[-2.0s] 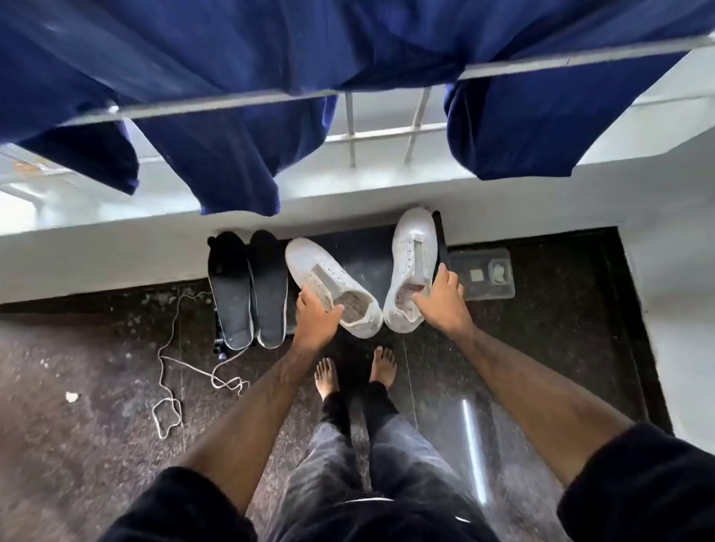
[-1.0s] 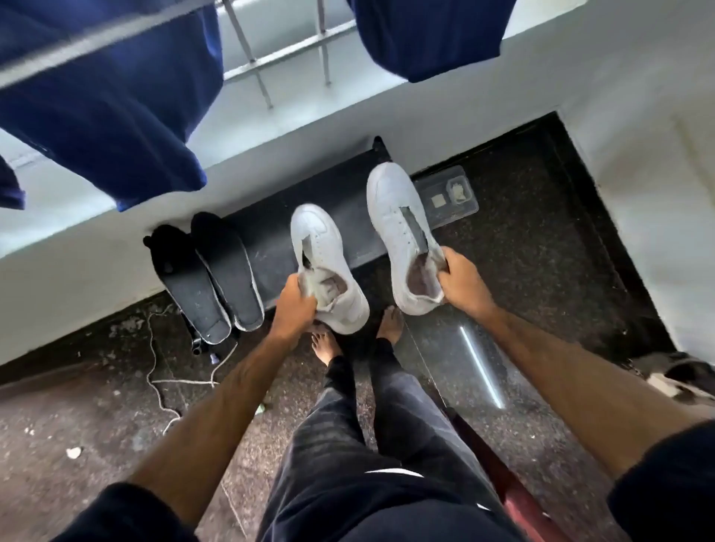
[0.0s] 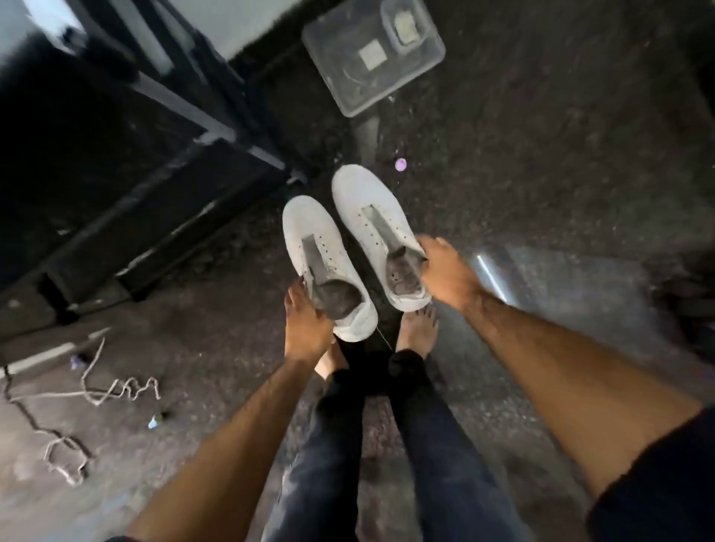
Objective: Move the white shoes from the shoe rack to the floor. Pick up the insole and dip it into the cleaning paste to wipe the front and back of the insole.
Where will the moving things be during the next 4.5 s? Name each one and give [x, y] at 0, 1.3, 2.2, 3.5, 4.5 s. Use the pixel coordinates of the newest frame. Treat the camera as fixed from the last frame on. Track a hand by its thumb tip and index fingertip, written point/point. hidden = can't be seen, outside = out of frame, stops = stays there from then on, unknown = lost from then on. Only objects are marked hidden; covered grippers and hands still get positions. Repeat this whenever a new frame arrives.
white sneaker: [326, 266] [318, 239] stops
white sneaker: [380, 236] [352, 216] stops
left hand: [319, 317]/[305, 287] [171, 398]/[173, 311] outside unknown
right hand: [420, 259]/[413, 245] [238, 319]/[248, 190] outside unknown

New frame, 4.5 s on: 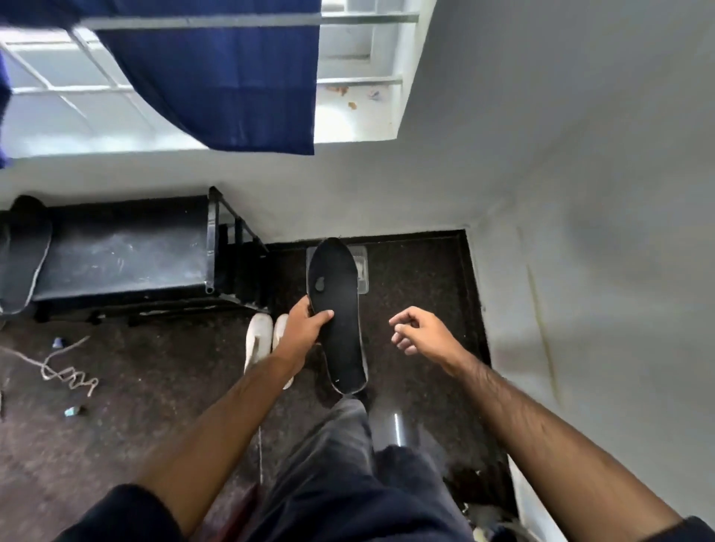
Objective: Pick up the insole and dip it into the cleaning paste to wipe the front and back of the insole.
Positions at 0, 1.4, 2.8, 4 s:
black insole with gray underside: [337, 316] [343, 301] [191, 380] outside
small white wipe: hidden [355, 266] [225, 306] outside
left hand: [331, 315]/[330, 305] [340, 304]/[337, 301] [172, 386]/[152, 365] outside
right hand: [401, 330]/[393, 328] [360, 276]/[356, 274] [193, 331]/[196, 320] outside

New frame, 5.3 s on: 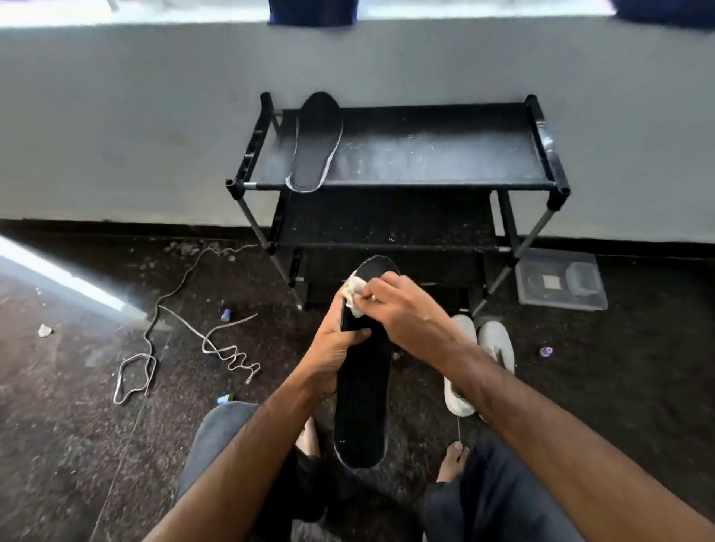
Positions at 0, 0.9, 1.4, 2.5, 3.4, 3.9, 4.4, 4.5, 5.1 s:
black insole with gray underside: [365, 363] [349, 462] [351, 450] [349, 412] [351, 397] [348, 385] [343, 381] [340, 382] [335, 361]
small white wipe: [354, 293] [338, 370] [348, 376] [331, 380] [336, 357] [349, 349] [338, 359] [328, 379] [339, 367]
left hand: [376, 334]/[371, 284] [329, 388]/[360, 366] [354, 433]/[362, 371] [308, 346]/[361, 352] [332, 352]/[363, 354] [321, 348]/[350, 344] [315, 344]/[352, 346] [314, 345]/[357, 355] [305, 332]/[351, 338]
right hand: [374, 306]/[359, 302] [356, 391]/[344, 362] [371, 383]/[351, 376] [344, 397]/[329, 379] [351, 370]/[341, 357] [364, 366]/[356, 353] [355, 377]/[346, 361] [333, 395]/[328, 379] [350, 382]/[341, 365]

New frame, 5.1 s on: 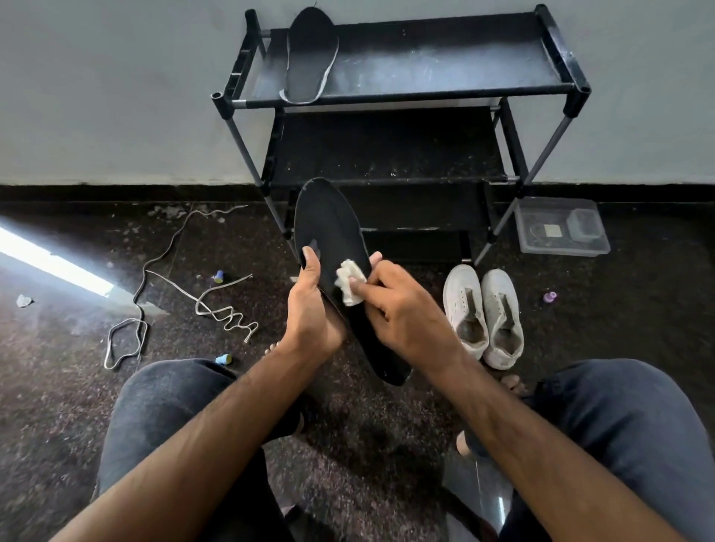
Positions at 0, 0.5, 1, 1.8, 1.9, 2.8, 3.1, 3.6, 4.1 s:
black insole with gray underside: [344, 282] [342, 275] [343, 273] [356, 265] [349, 253] [362, 265] [372, 265] [336, 254] [325, 249]
small white wipe: [350, 282] [338, 287] [334, 294] [376, 260] [355, 267] [401, 228] [404, 250] [342, 322] [347, 342]
left hand: [311, 247]/[359, 261] [308, 242]/[359, 260] [305, 245]/[361, 248] [349, 252]/[380, 259] [338, 251]/[377, 260] [346, 256]/[373, 259] [361, 261]/[382, 261] [319, 249]/[367, 256] [309, 247]/[354, 251]
right hand: [363, 296]/[352, 281] [350, 303]/[340, 285] [354, 304]/[336, 293] [385, 270]/[380, 253] [368, 281]/[358, 263] [413, 245]/[406, 227] [410, 257]/[405, 258] [357, 327]/[340, 322] [362, 334]/[347, 332]

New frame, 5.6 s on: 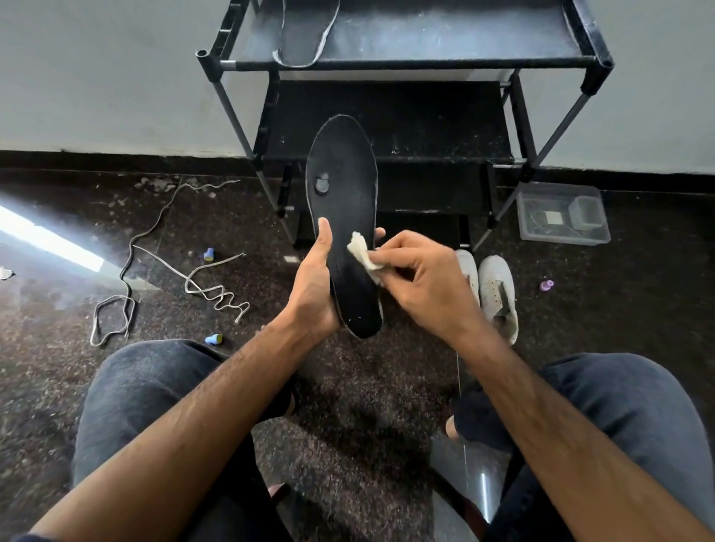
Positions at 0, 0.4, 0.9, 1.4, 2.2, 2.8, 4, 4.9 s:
black insole with gray underside: [346, 226] [333, 217] [329, 214] [324, 203] [309, 202] [310, 202] [359, 226] [368, 312]
small white wipe: [363, 254] [361, 331] [366, 310] [344, 268] [382, 291] [365, 322] [401, 230] [427, 210]
left hand: [327, 222]/[379, 242] [318, 215]/[358, 229] [305, 220]/[355, 223] [308, 216]/[364, 235] [292, 215]/[348, 220] [295, 218]/[350, 224] [378, 261]/[344, 215] [372, 265]/[378, 234]
right hand: [372, 272]/[361, 259] [368, 325]/[354, 327] [374, 315]/[363, 314] [365, 284]/[346, 270] [390, 285]/[382, 283] [378, 312]/[366, 314] [409, 242]/[397, 228] [440, 221]/[434, 203]

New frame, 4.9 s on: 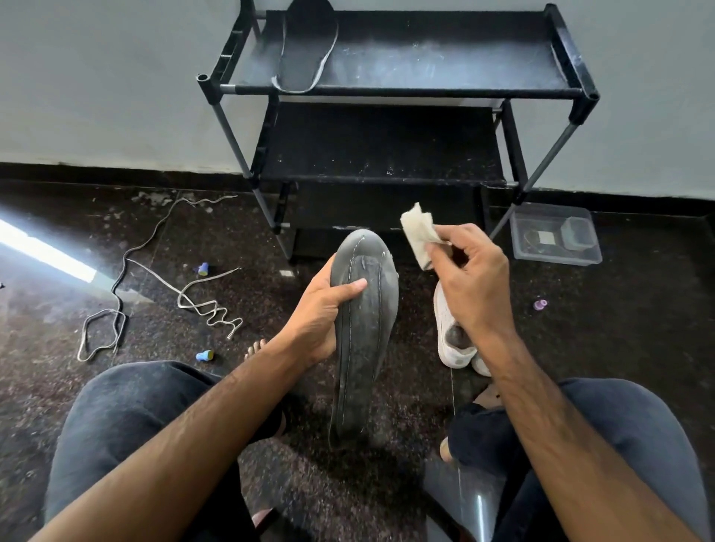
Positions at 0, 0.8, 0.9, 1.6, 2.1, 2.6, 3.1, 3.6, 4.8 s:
black insole with gray underside: [361, 333] [369, 344] [368, 350] [361, 353] [366, 348] [367, 333] [368, 327] [367, 324] [361, 306]
small white wipe: [420, 234] [415, 227] [372, 243] [344, 266] [368, 253] [349, 263] [346, 272] [353, 272] [407, 235]
left hand: [366, 286]/[372, 255] [373, 308]/[375, 244] [376, 310]/[380, 250] [371, 315]/[383, 275] [382, 302]/[371, 269] [381, 319]/[385, 269] [383, 313]/[387, 273] [386, 311]/[394, 271] [372, 301]/[370, 250]
right hand: [433, 244]/[427, 226] [432, 244]/[425, 230] [397, 260]/[386, 240] [353, 282]/[343, 273] [382, 268]/[373, 256] [364, 270]/[356, 253] [361, 277]/[352, 260] [369, 277]/[356, 264] [425, 251]/[418, 233]

